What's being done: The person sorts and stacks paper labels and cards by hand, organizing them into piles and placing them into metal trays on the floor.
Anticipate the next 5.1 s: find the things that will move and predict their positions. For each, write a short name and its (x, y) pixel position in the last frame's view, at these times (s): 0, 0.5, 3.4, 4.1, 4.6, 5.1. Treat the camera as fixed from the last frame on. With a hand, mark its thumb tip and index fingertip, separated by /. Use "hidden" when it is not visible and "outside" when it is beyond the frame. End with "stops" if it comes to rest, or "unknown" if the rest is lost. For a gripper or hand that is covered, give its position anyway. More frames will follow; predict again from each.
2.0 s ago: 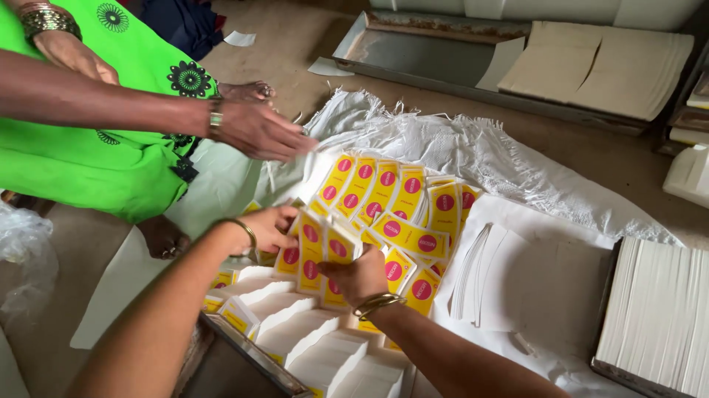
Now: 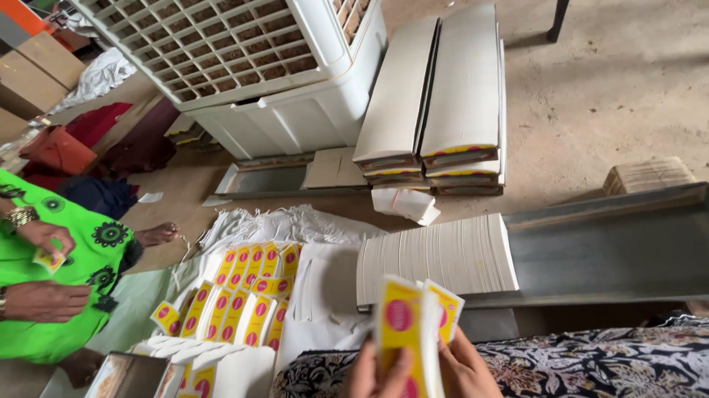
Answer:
stack of yellow and pink paper labels: (412, 337) (388, 366) hidden outside outside (373, 367)
right hand: (436, 335)/(425, 316) (406, 367)/(393, 346) outside outside outside (333, 385)/(324, 370)

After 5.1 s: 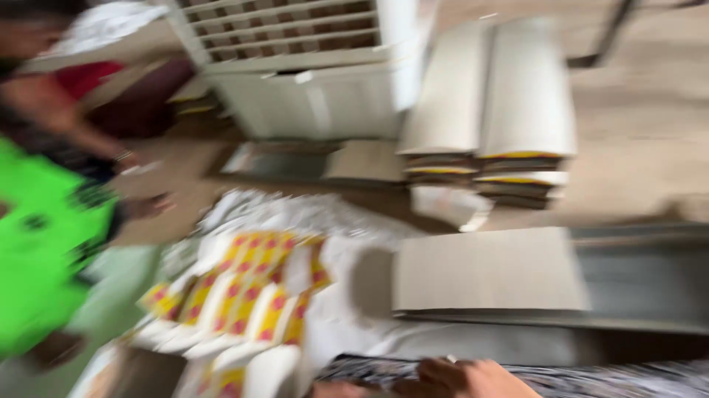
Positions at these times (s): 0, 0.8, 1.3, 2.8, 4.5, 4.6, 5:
stack of yellow and pink paper labels: (471, 363) (636, 233) (649, 233) (623, 261) hidden hidden hidden
right hand: (428, 377)/(415, 360) (648, 233)/(653, 216) (648, 233)/(658, 232) (613, 228)/(609, 233) (596, 259)/(588, 251) (599, 267)/(588, 251) unknown

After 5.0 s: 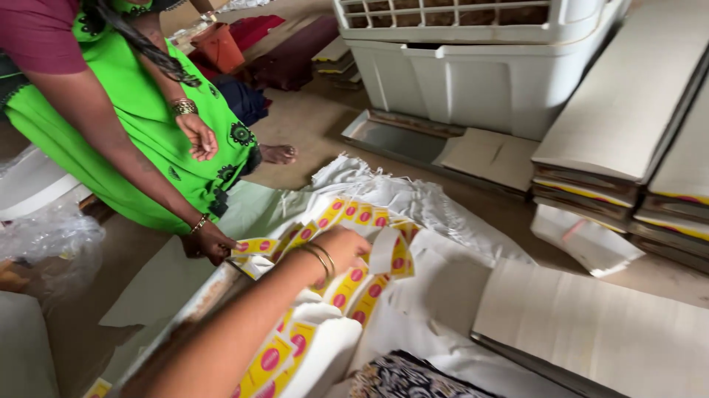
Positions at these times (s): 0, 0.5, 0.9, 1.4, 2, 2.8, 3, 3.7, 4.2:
left hand: (364, 268)/(369, 252) (333, 252)/(351, 249) (324, 253)/(335, 247) (345, 249)/(355, 246) (327, 253)/(347, 245) (324, 254)/(343, 245) stops

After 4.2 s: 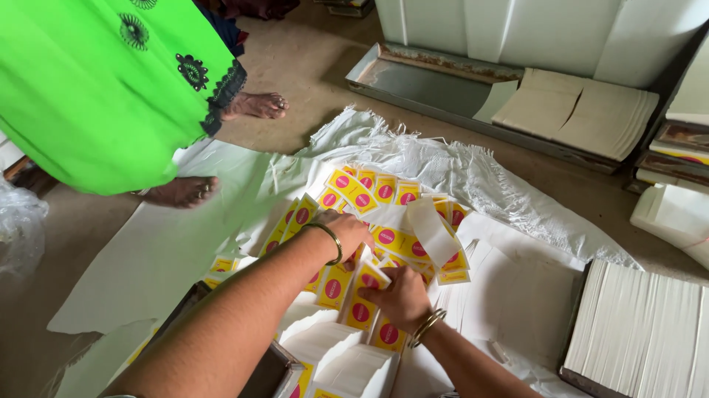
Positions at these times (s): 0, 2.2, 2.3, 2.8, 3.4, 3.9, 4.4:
stack of yellow and pink paper labels: (363, 294) hidden hidden outside outside hidden outside

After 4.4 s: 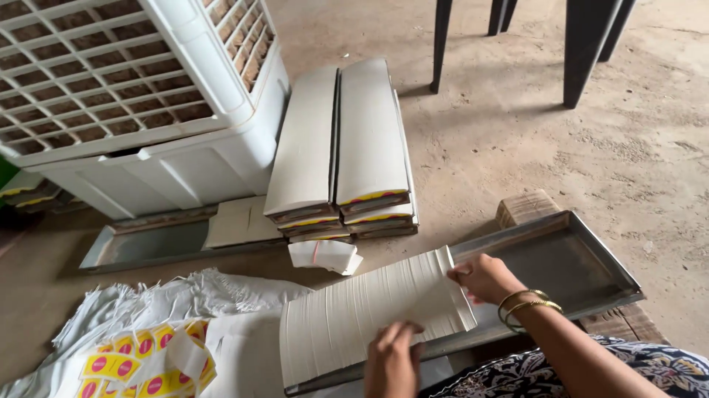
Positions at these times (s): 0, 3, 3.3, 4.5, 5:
left hand: (424, 346)/(420, 324) outside outside outside outside

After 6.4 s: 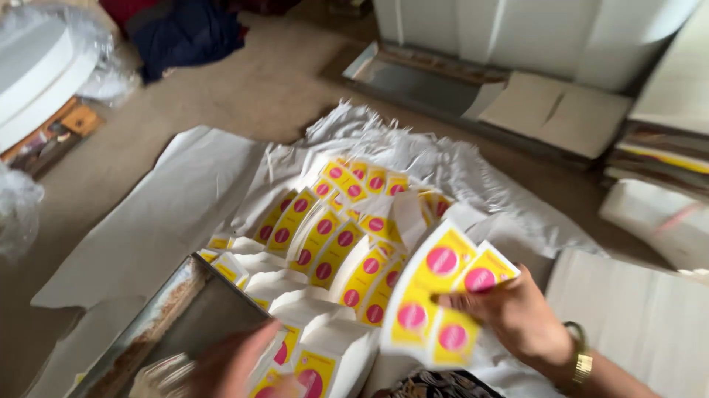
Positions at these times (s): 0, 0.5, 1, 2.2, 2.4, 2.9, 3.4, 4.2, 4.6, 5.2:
stack of yellow and pink paper labels: (449, 298) outside outside outside outside outside outside outside outside outside
left hand: (291, 361)/(268, 304) outside outside outside outside outside outside outside outside outside
right hand: (448, 301)/(439, 285) outside outside outside outside outside outside outside unknown

